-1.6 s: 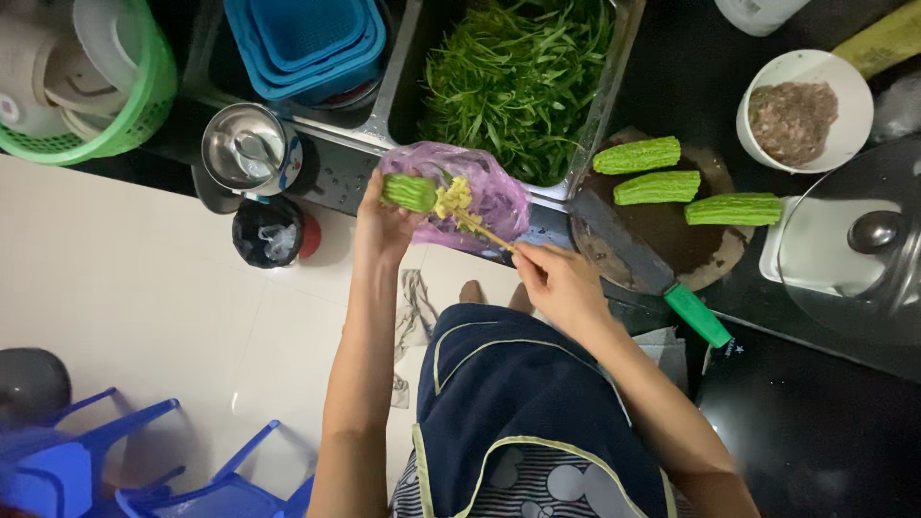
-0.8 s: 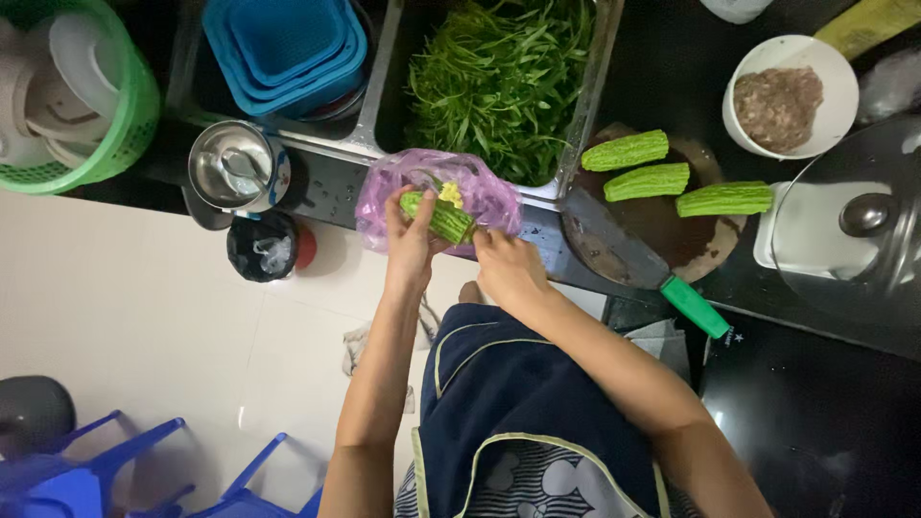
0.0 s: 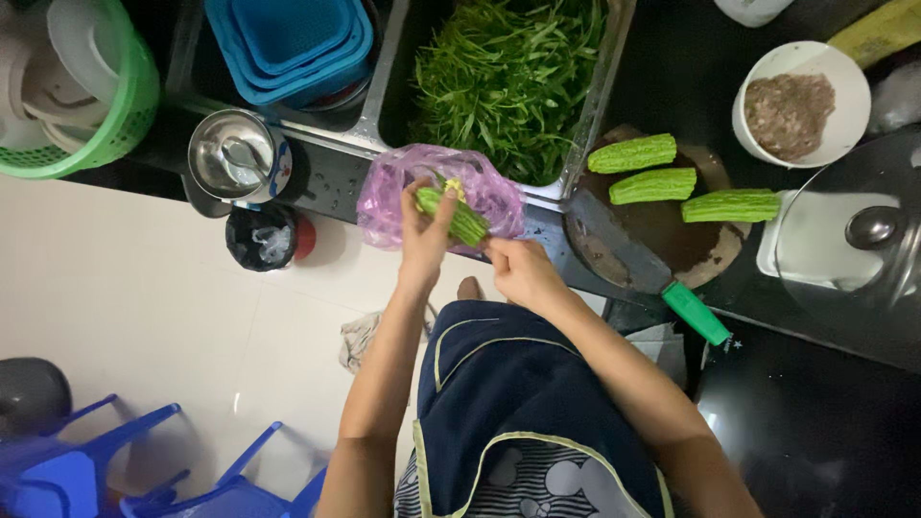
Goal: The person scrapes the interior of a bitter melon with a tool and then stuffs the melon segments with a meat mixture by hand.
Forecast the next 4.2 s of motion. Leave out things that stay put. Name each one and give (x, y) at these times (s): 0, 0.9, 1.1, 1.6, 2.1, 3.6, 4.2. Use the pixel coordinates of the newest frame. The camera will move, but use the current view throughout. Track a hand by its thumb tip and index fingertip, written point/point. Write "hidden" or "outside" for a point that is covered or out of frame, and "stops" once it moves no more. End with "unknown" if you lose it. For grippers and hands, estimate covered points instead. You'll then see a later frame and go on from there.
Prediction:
short bitter melon segment: (452, 216) (401, 194) (408, 193) (385, 197) (390, 208) (455, 204) (442, 231)
wooden chopstick: (488, 246) (494, 233) (494, 229) (493, 222) (480, 227) (531, 247) (478, 252)
left hand: (448, 195)/(430, 176) (403, 184)/(362, 165) (429, 197)/(409, 168) (404, 190)/(374, 172) (360, 186)/(388, 180) (432, 169)/(457, 170) (439, 214)/(420, 198)
right hand: (497, 264)/(494, 263) (510, 252)/(509, 241) (511, 250)/(509, 237) (511, 250)/(512, 239) (504, 252)/(504, 239) (549, 272)/(553, 257) (481, 266)/(477, 258)

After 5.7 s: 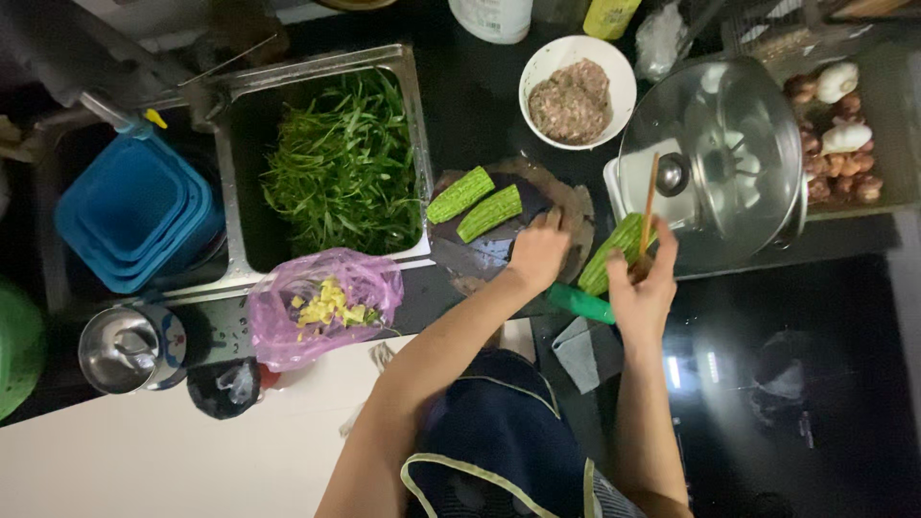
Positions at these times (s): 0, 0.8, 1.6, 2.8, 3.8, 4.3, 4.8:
long bitter melon segment: (614, 253) (500, 288) (222, 374) (194, 389) (241, 360) (246, 350) (244, 352)
wooden chopstick: (648, 213) (545, 217) (339, 350) (359, 357) (381, 357) (356, 342) (353, 333)
left hand: (561, 246)/(562, 228) (363, 284)/(355, 267) (255, 296)/(274, 296) (247, 289)/(269, 289) (264, 279)/(286, 286) (273, 272)/(297, 278) (258, 281)/(283, 280)
right hand: (617, 254)/(656, 221) (532, 268)/(546, 227) (369, 369)/(361, 349) (371, 368)/(347, 351) (377, 361)/(356, 353) (379, 355)/(355, 346) (377, 354)/(363, 323)

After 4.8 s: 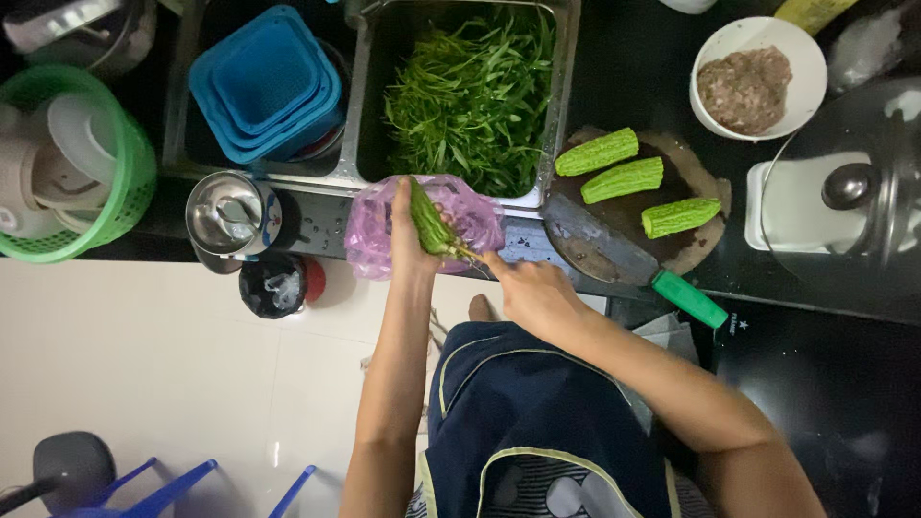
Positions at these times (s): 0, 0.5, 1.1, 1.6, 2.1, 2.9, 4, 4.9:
long bitter melon segment: (429, 219) (430, 219) (428, 224) (415, 219) (417, 215) (383, 222) (371, 222) (411, 233)
wooden chopstick: (476, 258) (500, 288) (469, 260) (458, 255) (453, 250) (461, 288) (446, 255) (447, 252)
left hand: (402, 180)/(418, 190) (412, 181)/(431, 195) (396, 193)/(420, 203) (379, 196)/(403, 196) (392, 183)/(407, 192) (350, 203)/(350, 208) (352, 199)/(340, 208) (384, 208)/(395, 204)
right hand: (495, 284)/(487, 252) (492, 288)/(470, 289) (478, 296)/(474, 255) (471, 272)/(459, 249) (471, 270)/(463, 256) (447, 272)/(438, 267) (458, 272)/(452, 263) (477, 287)/(465, 249)

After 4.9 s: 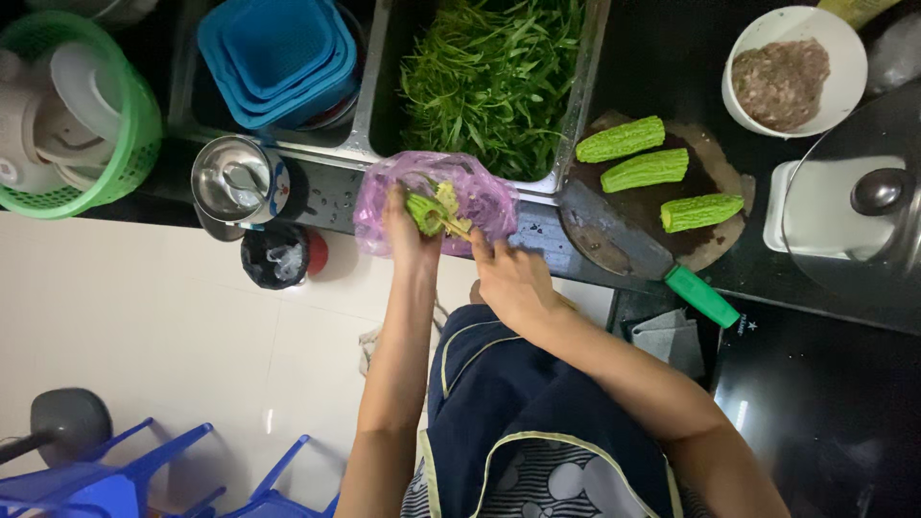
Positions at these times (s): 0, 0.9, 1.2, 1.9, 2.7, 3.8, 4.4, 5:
long bitter melon segment: (423, 211) (427, 211) (428, 205) (423, 202) (429, 204) (430, 202) (421, 209) (445, 217)
wooden chopstick: (460, 232) (464, 227) (468, 235) (472, 224) hidden (460, 232) (491, 270) (477, 238)
left hand: (398, 184)/(409, 180) (409, 177)/(406, 175) (421, 182)/(395, 174) (406, 181)/(389, 176) (414, 182)/(396, 176) (400, 174)/(416, 169) (401, 165)/(412, 176) (417, 178)/(439, 186)
right hand: (489, 269)/(479, 230) (486, 254)/(481, 248) (487, 258)/(484, 243) (498, 254)/(495, 220) (477, 253)/(475, 232) (473, 254)/(468, 245) (470, 255)/(459, 267) (483, 263)/(483, 262)

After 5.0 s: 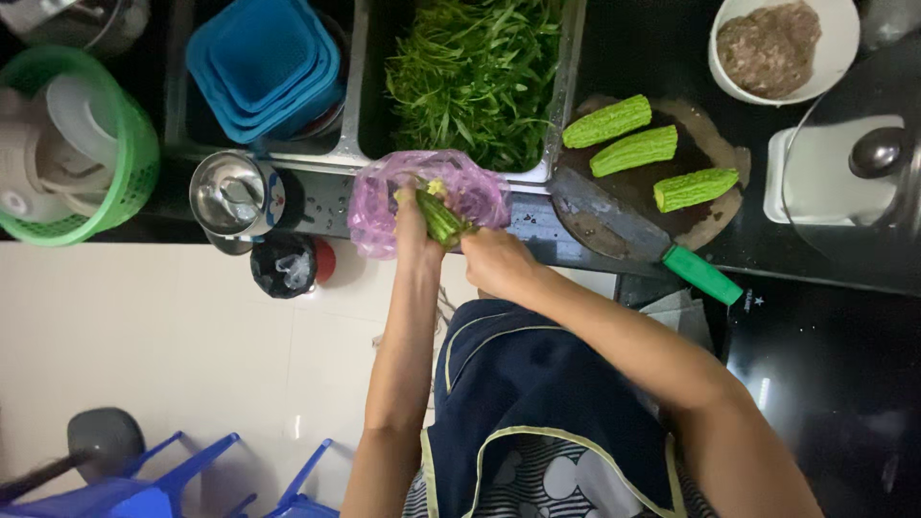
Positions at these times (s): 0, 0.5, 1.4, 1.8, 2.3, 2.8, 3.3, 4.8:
long bitter melon segment: (436, 216) (415, 207) (360, 199) (366, 192) (375, 198) (386, 203) (418, 211) (444, 214)
wooden chopstick: (468, 235) (456, 222) (446, 217) (461, 215) (459, 219) (452, 215) (473, 231) (486, 240)
left hand: (404, 180)/(427, 186) (374, 177)/(402, 185) (328, 183)/(325, 186) (377, 180)/(351, 174) (325, 187)/(351, 182) (353, 183)/(378, 175) (384, 185)/(397, 187) (433, 186)/(409, 186)
right hand: (475, 258)/(476, 258) (471, 246)/(464, 241) (469, 233)/(465, 230) (484, 235)/(481, 227) (488, 246)/(480, 222) (482, 237)/(470, 219) (473, 251)/(460, 215) (499, 250)/(488, 234)

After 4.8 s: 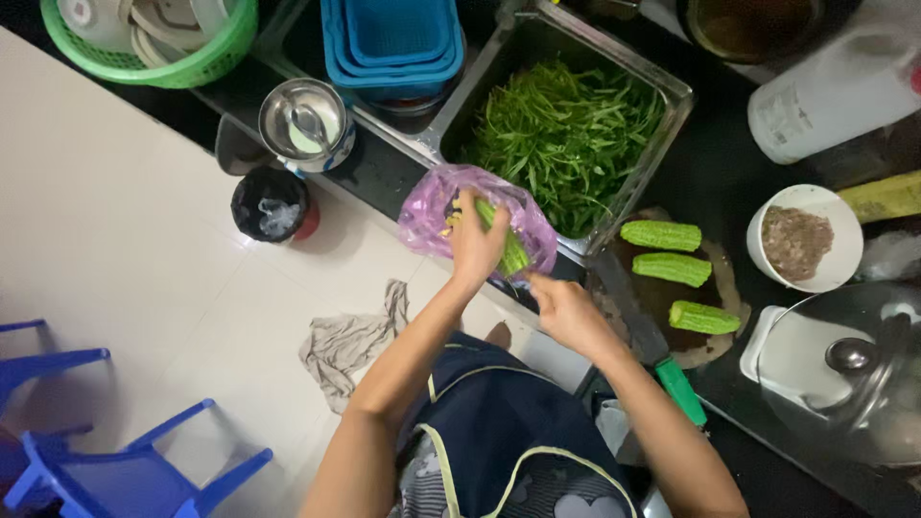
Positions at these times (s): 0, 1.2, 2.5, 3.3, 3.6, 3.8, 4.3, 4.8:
long bitter melon segment: (501, 237) (497, 234) (481, 226) (479, 231) (475, 236) (473, 240) (486, 242) (458, 215)
wooden chopstick: (525, 276) (523, 273) (513, 282) (513, 270) (509, 272) (505, 275) (513, 284) (499, 267)
left hand: (504, 209)/(481, 199) (497, 200)/(480, 195) (468, 174)/(484, 199) (468, 183)/(474, 195) (470, 188)/(470, 192) (473, 189)/(475, 197) (483, 191)/(485, 197) (433, 172)/(449, 178)
right hand: (535, 290)/(528, 272) (530, 294)/(527, 277) (517, 293)/(501, 286) (520, 293)/(505, 278) (528, 304)/(515, 273) (513, 292)/(501, 291) (519, 299)/(507, 288) (507, 290)/(493, 280)

